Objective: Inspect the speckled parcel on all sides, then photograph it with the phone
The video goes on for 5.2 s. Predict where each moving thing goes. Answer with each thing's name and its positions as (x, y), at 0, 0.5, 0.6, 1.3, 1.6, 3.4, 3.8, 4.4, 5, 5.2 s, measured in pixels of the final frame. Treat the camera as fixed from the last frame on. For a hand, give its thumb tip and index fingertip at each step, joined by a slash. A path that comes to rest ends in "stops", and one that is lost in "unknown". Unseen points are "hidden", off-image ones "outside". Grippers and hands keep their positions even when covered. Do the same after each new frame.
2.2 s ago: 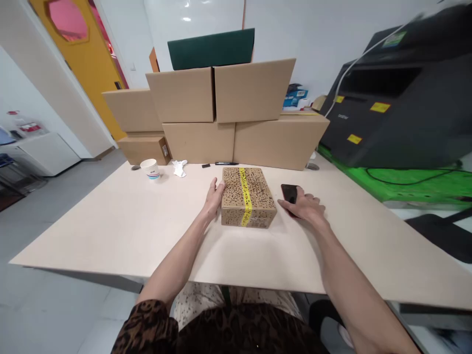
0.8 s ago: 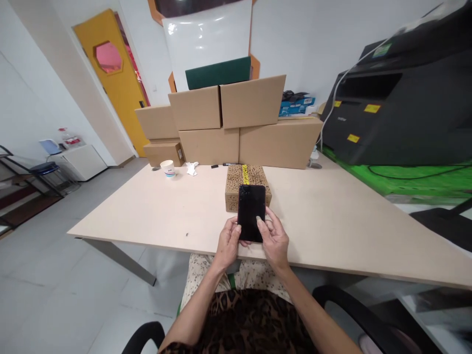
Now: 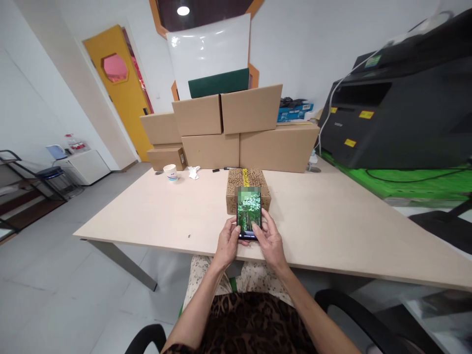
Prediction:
speckled cardboard parcel with yellow tape: (248, 185) (248, 185) (248, 185) (248, 185) (248, 185) (254, 180) (245, 200) (244, 194) (254, 186) (246, 187)
black smartphone: (249, 212) (255, 214) (269, 211) (297, 205) (297, 204) hidden (299, 204) stops
left hand: (243, 225)/(241, 218) (240, 225)/(240, 217) (238, 225)/(237, 216) (242, 226)/(241, 219) (243, 226)/(242, 220) (227, 183)/(219, 168) (224, 181)/(225, 179) (217, 172)/(216, 172) (239, 182)/(233, 173) (233, 180)/(227, 179)
right hand: (253, 223)/(259, 208) (258, 227)/(259, 220) (272, 223)/(274, 217) (298, 208)/(303, 207) (300, 212)/(303, 208) (284, 178)/(281, 166) unknown

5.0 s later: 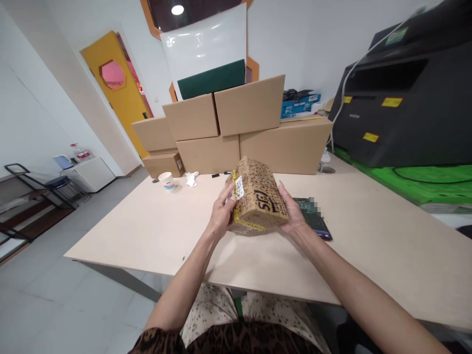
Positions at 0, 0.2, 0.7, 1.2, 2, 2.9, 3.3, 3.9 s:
speckled cardboard parcel with yellow tape: (256, 197) (248, 198) (240, 187) (255, 182) (250, 219) (248, 187) (253, 189) (247, 193)
left hand: (237, 194)/(231, 183) (232, 192)/(226, 188) (224, 192)/(220, 182) (216, 179)/(229, 182) (231, 192)/(233, 189) (218, 193)/(227, 182) (204, 183)/(222, 186) (215, 193)/(209, 183)
right hand: (273, 183)/(260, 185) (267, 187)/(259, 188) (263, 188)/(263, 185) (261, 194)/(274, 169) (264, 193)/(267, 193) (256, 214)/(284, 173) (261, 213)/(256, 201) (270, 195)/(289, 170)

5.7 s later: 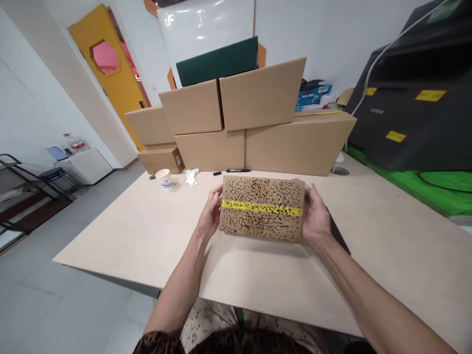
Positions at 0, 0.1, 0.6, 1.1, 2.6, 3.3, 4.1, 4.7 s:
speckled cardboard parcel with yellow tape: (262, 208) (262, 209) (261, 216) (261, 209) (246, 199) (254, 192) (266, 193) (265, 194)
left hand: (220, 193)/(224, 188) (215, 192)/(221, 188) (210, 193)/(220, 198) (213, 190)/(218, 185) (216, 202)/(217, 188) (216, 197)/(213, 181) (254, 204)/(258, 191) (235, 194)/(239, 196)
right hand: (311, 184)/(295, 182) (316, 183)/(295, 181) (303, 189)/(283, 187) (302, 186)/(283, 186) (300, 186)/(282, 186) (290, 190)/(280, 192) (286, 191)/(277, 194) (308, 180)/(296, 185)

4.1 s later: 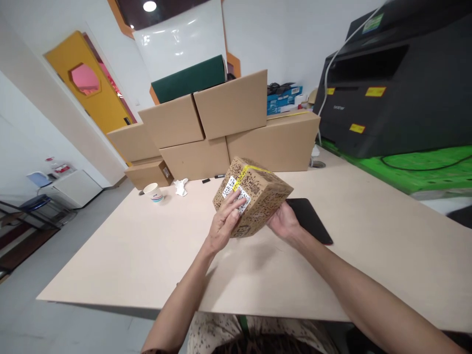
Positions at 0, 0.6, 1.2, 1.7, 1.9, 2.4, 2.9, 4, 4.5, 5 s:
speckled cardboard parcel with yellow tape: (251, 197) (252, 197) (240, 195) (242, 200) (240, 201) (260, 230) (258, 227) (237, 209) (242, 216) (246, 232)
left hand: (238, 210)/(242, 196) (223, 201)/(227, 202) (199, 198)/(207, 196) (213, 210)/(211, 190) (212, 213)/(222, 192) (226, 213)/(228, 198) (234, 217)/(235, 200) (231, 229)/(204, 191) unknown
right hand: (270, 193)/(262, 196) (287, 180)/(278, 185) (280, 183)/(268, 188) (275, 188)/(269, 190) (269, 192)/(267, 192) (262, 197)/(263, 199) (271, 193)/(263, 183) (256, 225)/(249, 194) (257, 232)/(251, 203) (277, 222)/(268, 202)

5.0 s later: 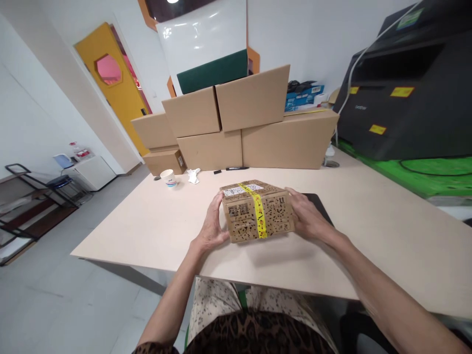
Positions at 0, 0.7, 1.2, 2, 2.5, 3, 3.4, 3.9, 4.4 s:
black smartphone: (317, 207) (317, 207) (312, 215) (281, 280) (264, 275) (263, 271) (271, 274) (341, 234) (332, 218)
left hand: (238, 233)/(222, 195) (221, 233)/(219, 214) (238, 257)/(239, 239) (276, 303)/(264, 257) (254, 288)/(245, 250) (254, 282)/(245, 245) (262, 285)/(253, 245) (266, 284)/(256, 245) (241, 269)/(242, 250)
right hand: (284, 211)/(277, 193) (297, 214)/(319, 201) (302, 211)/(314, 206) (281, 272)/(284, 244) (269, 272)/(272, 243) (269, 273)/(271, 239) (277, 275)/(280, 241) (335, 231)/(344, 226) (333, 217)/(342, 213)

